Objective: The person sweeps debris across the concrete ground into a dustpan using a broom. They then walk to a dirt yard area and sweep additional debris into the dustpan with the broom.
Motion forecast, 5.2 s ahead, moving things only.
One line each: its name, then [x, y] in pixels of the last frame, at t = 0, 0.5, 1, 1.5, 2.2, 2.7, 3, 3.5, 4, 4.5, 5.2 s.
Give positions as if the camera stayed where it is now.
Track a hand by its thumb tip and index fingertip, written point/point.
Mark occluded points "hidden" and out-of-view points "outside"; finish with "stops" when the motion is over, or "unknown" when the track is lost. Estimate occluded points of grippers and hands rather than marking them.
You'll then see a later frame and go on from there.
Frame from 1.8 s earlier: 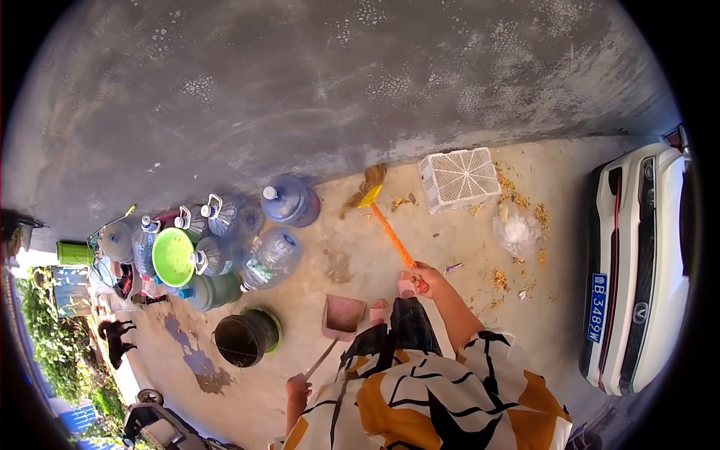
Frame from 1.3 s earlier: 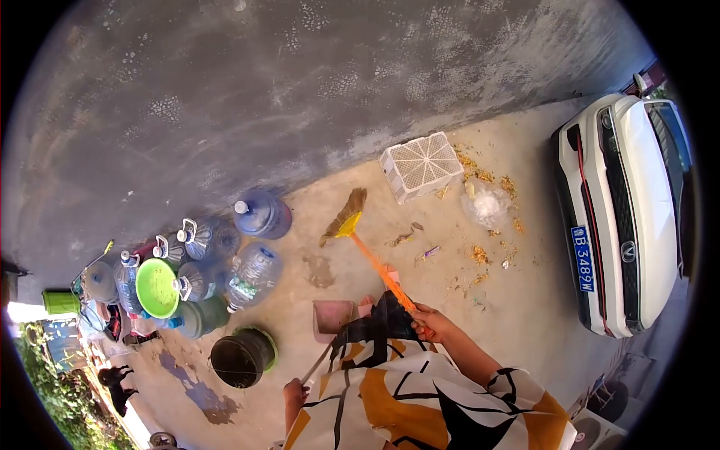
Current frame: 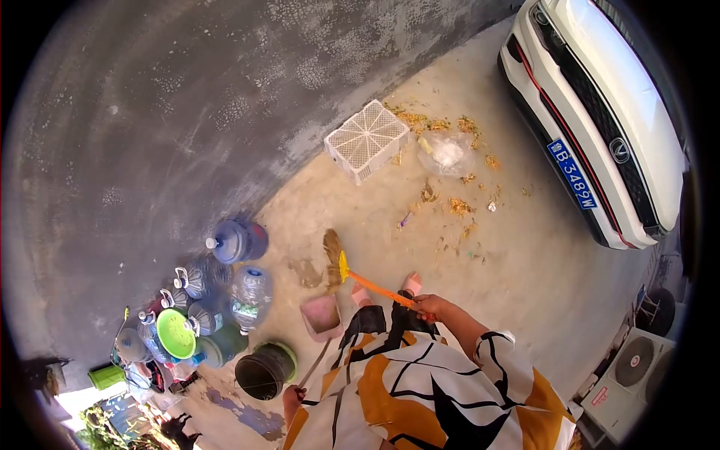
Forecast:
broom with orange handle: [354, 277] [455, 197] [478, 233] [487, 212] [462, 93] [437, 75] [430, 77] [349, 128] [369, 119] [338, 197] [387, 152]
pink long-handled dustpan: [322, 318] [337, 284] [367, 243] [370, 232] [344, 218] [336, 229] [347, 228] [359, 235] [354, 223] [372, 241] [376, 259]
left hand: [295, 386]/[297, 388] [301, 359]/[301, 362] [311, 306]/[313, 308] [311, 289]/[314, 292] [313, 276]/[317, 280] [329, 293]/[329, 294] [333, 299]/[335, 301] [341, 311]/[347, 312] [353, 308]/[358, 309] [395, 333]/[400, 334] [382, 334]/[386, 338]
right hand: [413, 308]/[409, 304] [490, 249]/[488, 243] [514, 338]/[515, 325] [513, 324]/[516, 310] [515, 174]/[514, 169] [501, 127]/[497, 124] [505, 141]/[502, 135] [420, 147]/[416, 149] [457, 134]/[456, 141] [417, 167]/[411, 174] [458, 156]/[458, 163]

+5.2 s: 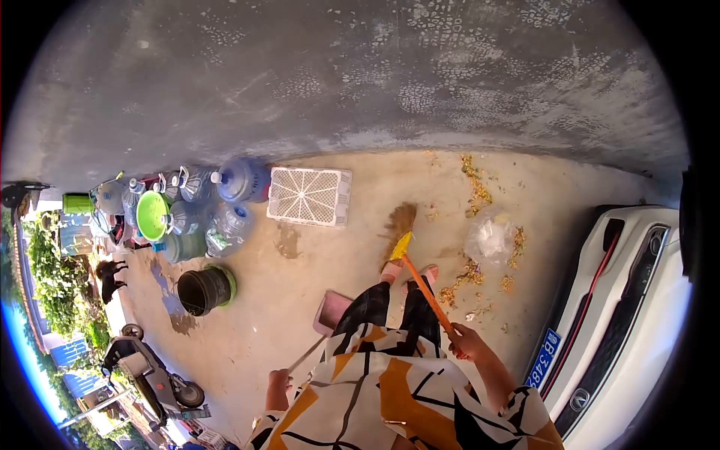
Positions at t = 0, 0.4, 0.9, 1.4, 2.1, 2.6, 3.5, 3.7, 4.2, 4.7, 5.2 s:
broom with orange handle: [407, 262] [411, 236] [468, 251] [507, 293] [555, 211] [462, 192] [512, 209] [518, 195] [540, 210] [548, 230] [530, 272]
pink long-handled dustpan: [332, 314] [362, 271] [399, 244] [409, 256] [406, 253] [395, 261] [408, 251] [409, 249] [416, 256] [424, 253] [416, 253]
yellow-brown dry debris: [478, 191] [478, 191] [478, 191] [478, 191] [551, 234] [534, 220] [545, 234] [546, 233] [562, 237] [544, 232] [534, 269]
left hand: [288, 372]/[290, 375] [287, 334]/[288, 335] [311, 302]/[312, 304] [327, 289]/[326, 292] [330, 305]/[329, 307] [318, 325]/[318, 327] [323, 309]/[325, 312] [326, 306]/[326, 307] [333, 308]/[332, 308] [337, 305]/[335, 304] [330, 295]/[329, 297]
right hand: [450, 331]/[448, 329] [441, 296]/[438, 296] [480, 354]/[475, 344] [495, 369]/[490, 364] [546, 321]/[541, 311] [483, 254]/[479, 252] [500, 272]/[496, 266] [508, 268]/[505, 260] [523, 281]/[520, 274] [529, 280]/[526, 280] [506, 351]/[504, 350]

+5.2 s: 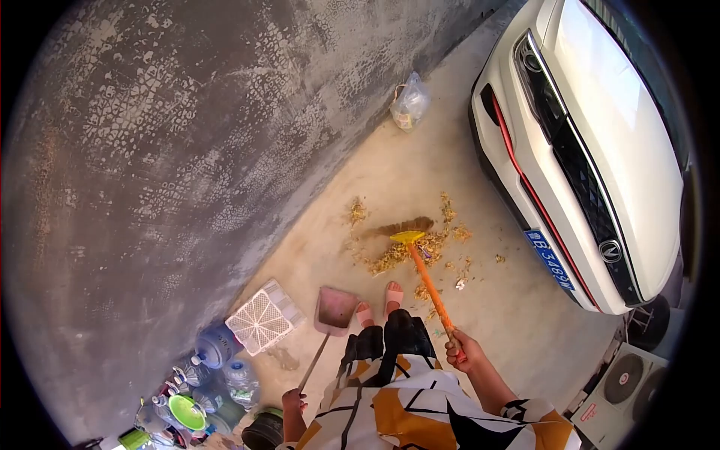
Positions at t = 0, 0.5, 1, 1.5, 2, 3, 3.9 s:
broom with orange handle: [414, 252] [330, 239] [368, 278] [348, 246] [324, 305] [356, 252] [390, 245]
pink long-handled dustpan: [334, 312] [332, 326] [322, 338] [320, 335] [310, 338] [330, 315] [354, 294]
left hand: [297, 390]/[301, 391] [303, 408]/[305, 411] [295, 409]/[300, 412] [281, 406]/[285, 409] [277, 399]/[281, 403] [283, 373]/[284, 374] [302, 346]/[302, 348]
right hand: [454, 330]/[451, 331] [379, 282]/[376, 284] [418, 353]/[412, 350] [391, 293]/[388, 299] [375, 366]/[375, 359] [396, 315]/[394, 307] [412, 300]/[409, 295]

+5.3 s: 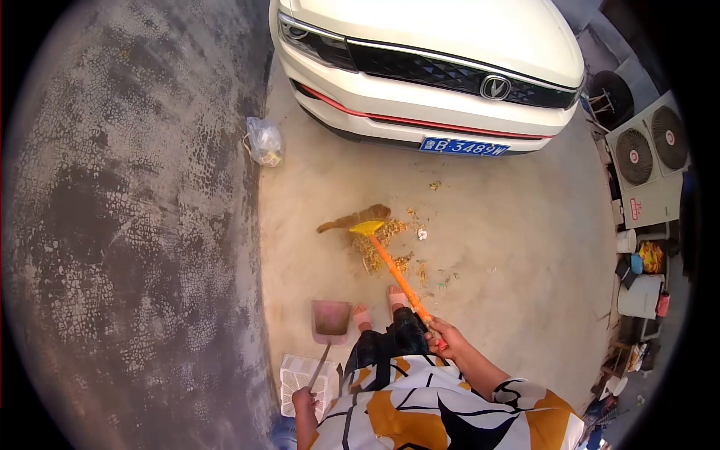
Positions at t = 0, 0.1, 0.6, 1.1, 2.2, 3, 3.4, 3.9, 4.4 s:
broom with orange handle: [377, 243] [380, 244] [475, 220] [492, 203] [426, 169] [472, 214] [415, 249] [419, 288] [517, 320]
pink long-handled dustpan: [331, 322] [333, 322] [343, 313] [353, 294] [346, 300] [333, 286] [307, 266] [313, 272] [332, 281]
left hand: [309, 388]/[313, 390] [307, 389]/[311, 391] [300, 382]/[303, 384] [310, 383]/[312, 383] [312, 392]/[315, 393] [281, 357]/[283, 358] [252, 321]/[253, 324] [243, 293]/[244, 296] [248, 305]/[249, 308]
right hand: [431, 322]/[427, 318] [433, 318]/[427, 313] [512, 305]/[513, 293] [478, 229]/[476, 228] [436, 213]/[436, 210] [489, 274]/[489, 270] [426, 304]/[429, 302] [409, 380]/[417, 372] [489, 352]/[489, 353]

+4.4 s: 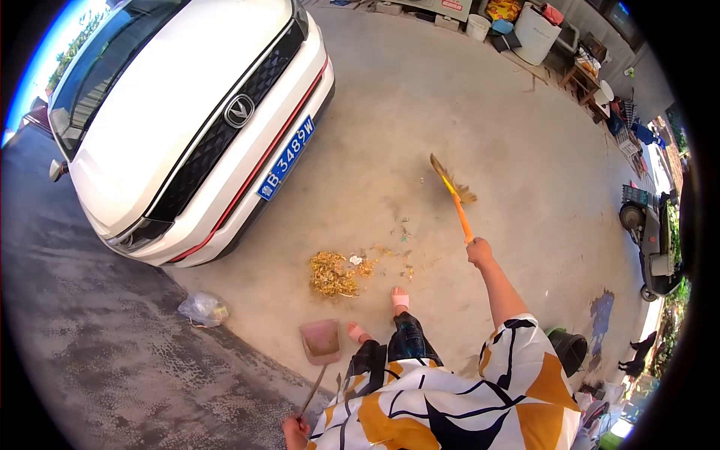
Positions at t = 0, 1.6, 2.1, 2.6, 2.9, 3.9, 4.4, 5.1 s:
broom with orange handle: [457, 201] [449, 299] [363, 317] [355, 326] [382, 308] [347, 308] [410, 291] [424, 293]
pink long-handled dustpan: [321, 343] [332, 357] [326, 358] [316, 371] [309, 376] [299, 375] [301, 370] [309, 366]
yellow-brown dry debris: [334, 273] [334, 273] [334, 284] [329, 290] [323, 290] stops
right hand: [470, 246]/[471, 246] [440, 338]/[440, 337] [403, 358]/[401, 354] [426, 366]/[431, 354] [444, 344]/[451, 332] [427, 343]/[426, 341] [433, 319]/[436, 321] [445, 328]/[446, 330]

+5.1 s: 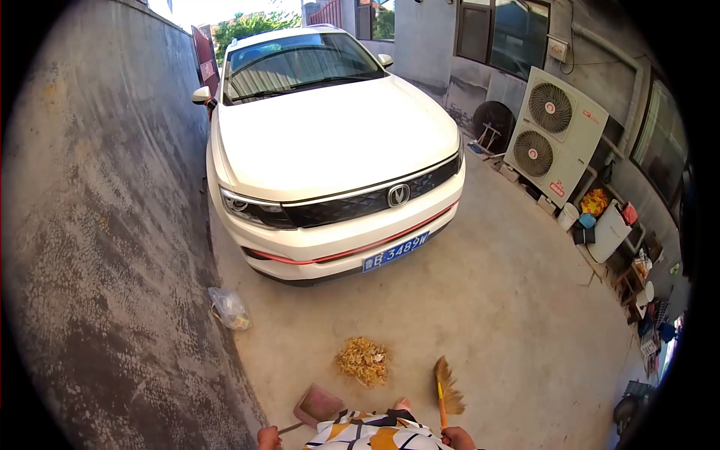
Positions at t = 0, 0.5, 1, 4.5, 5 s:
broom with orange handle: [442, 402] [443, 401] [442, 401] hidden [400, 313]
pink long-handled dustpan: [318, 407] [318, 409] [316, 409] hidden [336, 381]

